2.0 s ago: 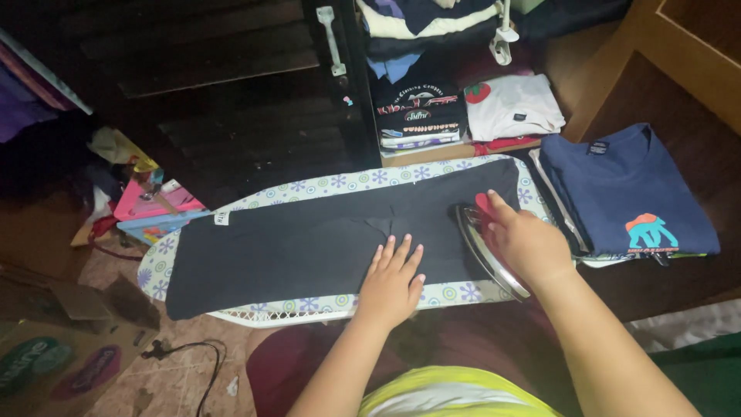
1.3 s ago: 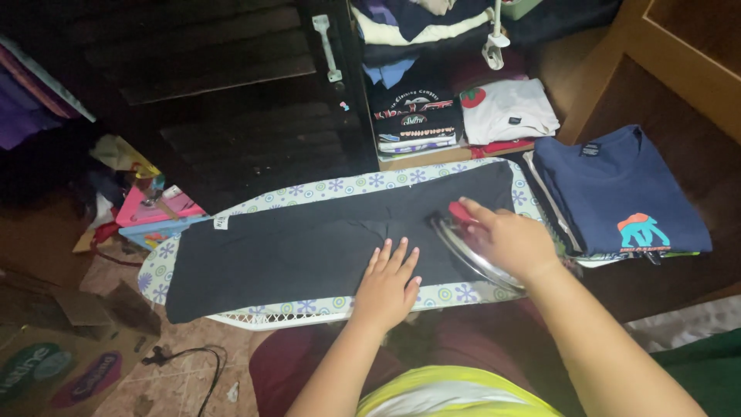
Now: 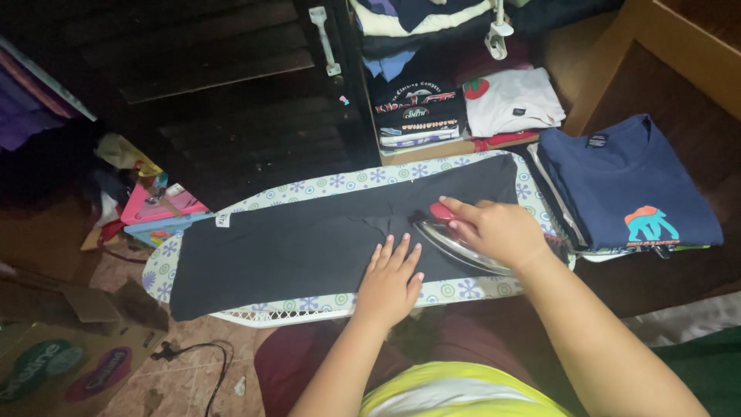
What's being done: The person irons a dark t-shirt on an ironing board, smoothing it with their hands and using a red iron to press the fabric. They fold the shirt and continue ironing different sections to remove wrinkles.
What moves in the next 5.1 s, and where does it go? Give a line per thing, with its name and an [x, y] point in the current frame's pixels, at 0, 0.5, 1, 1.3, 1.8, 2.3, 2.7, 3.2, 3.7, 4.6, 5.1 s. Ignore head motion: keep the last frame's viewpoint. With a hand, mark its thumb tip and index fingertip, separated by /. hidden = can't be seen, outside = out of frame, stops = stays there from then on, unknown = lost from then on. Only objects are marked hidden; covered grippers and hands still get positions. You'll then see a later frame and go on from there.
left hand: [420, 274]/[419, 247] [419, 275]/[418, 249] [405, 271]/[395, 249] [398, 275]/[393, 249] [391, 260]/[387, 263] [385, 266]/[384, 268] [409, 274]/[410, 267] [406, 262]/[409, 252] [396, 260]/[405, 253] [401, 251]/[402, 251] [404, 264]/[406, 261]
right hand: [451, 227]/[442, 204] [457, 213]/[454, 185] [449, 219]/[442, 193] [446, 222]/[440, 198] [446, 225]/[451, 205] [445, 222]/[452, 204] [445, 224]/[452, 204] [443, 223]/[450, 203] [444, 223]/[451, 205] [446, 215]/[456, 198] [447, 216]/[457, 198]

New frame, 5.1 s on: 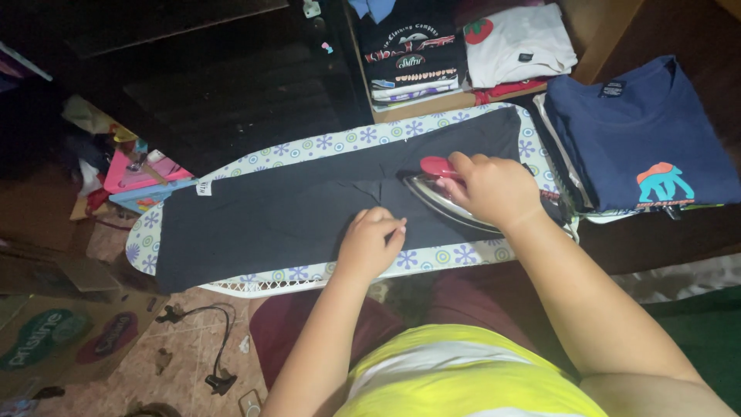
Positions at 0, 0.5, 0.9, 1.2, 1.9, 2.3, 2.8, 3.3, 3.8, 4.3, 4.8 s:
left hand: [399, 232]/[402, 229] [379, 230]/[382, 213] [381, 231]/[385, 209] [382, 231]/[384, 210] [387, 234]/[384, 211] [389, 235]/[386, 206] [387, 235]/[384, 202] [388, 234]/[385, 201] [389, 233]/[384, 202] [389, 232]/[377, 197] [286, 234]/[257, 217]
right hand: [446, 180]/[457, 159] [439, 195]/[447, 175] [430, 210]/[445, 185] [429, 213]/[444, 188] [426, 203]/[450, 187] [432, 218]/[447, 190] [429, 194]/[450, 178] [439, 188]/[457, 172] [437, 191]/[456, 174] [444, 189]/[458, 171] [443, 190]/[459, 171]

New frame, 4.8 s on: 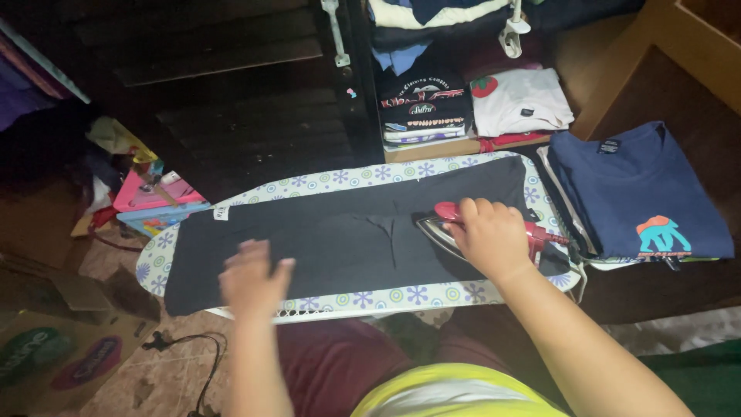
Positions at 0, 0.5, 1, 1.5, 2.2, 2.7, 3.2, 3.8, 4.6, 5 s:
red clothes iron: [484, 235] [523, 215] [650, 188] [652, 178] [653, 192] stops
dark charcoal t-shirt: [355, 239] [353, 234] [362, 237] [369, 235] [367, 237] [377, 237] [398, 231] [413, 231] stops
left hand: [297, 261]/[270, 243] [185, 301]/[192, 308] [180, 291]/[176, 305] [194, 270]/[203, 283] [177, 273]/[190, 261] [199, 255]/[200, 252] [323, 268]/[322, 233] [371, 285]/[378, 251] [330, 253]/[315, 233] [299, 277]/[283, 257]
right hand: [452, 228]/[468, 211] [518, 186]/[542, 195] [641, 148]/[674, 160] [640, 153]/[670, 145] [310, 199]/[313, 185] [247, 194]/[242, 198] [331, 179]/[299, 194] [382, 211]/[388, 186] [344, 233]/[345, 209] [347, 222]/[361, 195]

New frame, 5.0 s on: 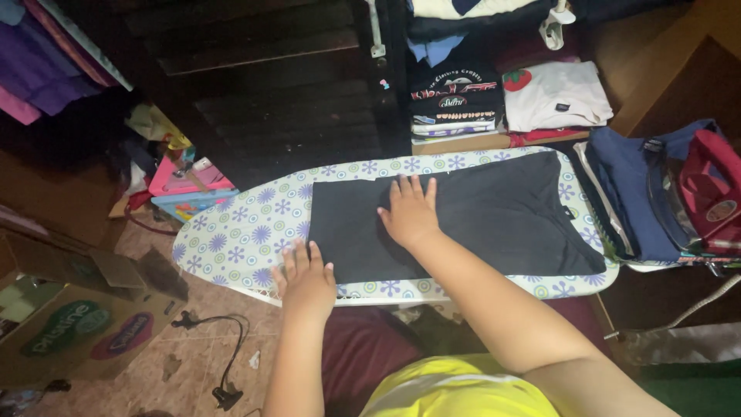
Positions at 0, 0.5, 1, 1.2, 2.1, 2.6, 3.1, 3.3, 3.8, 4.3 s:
red clothes iron: [703, 188] [703, 188] [703, 188] [703, 188] [629, 157] [413, 225] [386, 234] [384, 244] [376, 255] [376, 249]
left hand: [330, 264]/[314, 244] [347, 278]/[324, 251] [347, 279]/[322, 251] [343, 284]/[318, 257] [309, 286]/[305, 273] stops
right hand: [378, 212]/[392, 186] [377, 204]/[382, 184] [407, 258]/[396, 223] [524, 188]/[513, 173] [650, 169]/[666, 150] [428, 223]/[426, 198] [398, 236]/[396, 211] [398, 242]/[392, 216] [390, 253]/[376, 227] [377, 244]/[362, 218]

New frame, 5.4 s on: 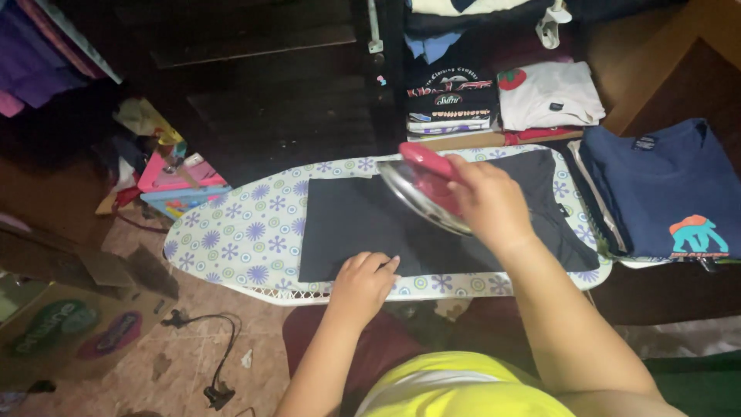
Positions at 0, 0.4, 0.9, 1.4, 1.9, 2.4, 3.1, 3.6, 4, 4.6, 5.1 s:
red clothes iron: [438, 189] [475, 200] [474, 201] [475, 202] [475, 201] [405, 240] [380, 256] [366, 260] [366, 251] [360, 244] [361, 240]
left hand: [394, 275]/[397, 264] [409, 272]/[408, 266] [408, 266]/[411, 257] [408, 280]/[412, 268] [405, 272]/[405, 269] [306, 280]/[305, 267] [306, 280]/[303, 274] [303, 280]/[302, 282] [304, 280]/[302, 284] [302, 280]/[301, 283] [305, 266]/[298, 255]
right hand: [448, 188]/[447, 161] [477, 196]/[479, 171] [479, 199]/[479, 175] [480, 199]/[481, 175] [480, 198]/[482, 174] [421, 232]/[411, 214] [375, 255]/[366, 238] [361, 255]/[352, 240] [364, 253]/[354, 236] [369, 241]/[354, 222] [363, 239]/[360, 216]

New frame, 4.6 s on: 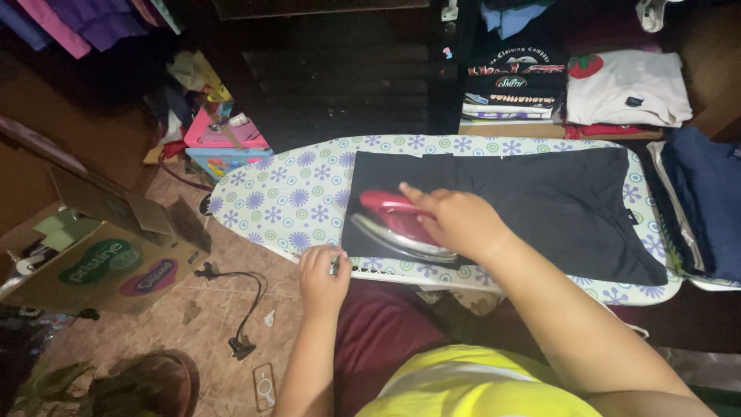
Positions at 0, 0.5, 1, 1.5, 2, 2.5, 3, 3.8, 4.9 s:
red clothes iron: [409, 225] [408, 221] [410, 198] [399, 192] [400, 190] [404, 190] [405, 193] [395, 188] [399, 185]
left hand: [342, 252]/[341, 255] [346, 239]/[341, 227] [347, 241]/[349, 210] stops
right hand: [419, 223]/[405, 201] [412, 220]/[410, 196] [409, 192]/[417, 171] [398, 187]/[402, 170] [401, 185]/[407, 163] [401, 188]/[408, 169] [405, 192]/[417, 179] [393, 181]/[396, 165] [396, 181]/[405, 172]

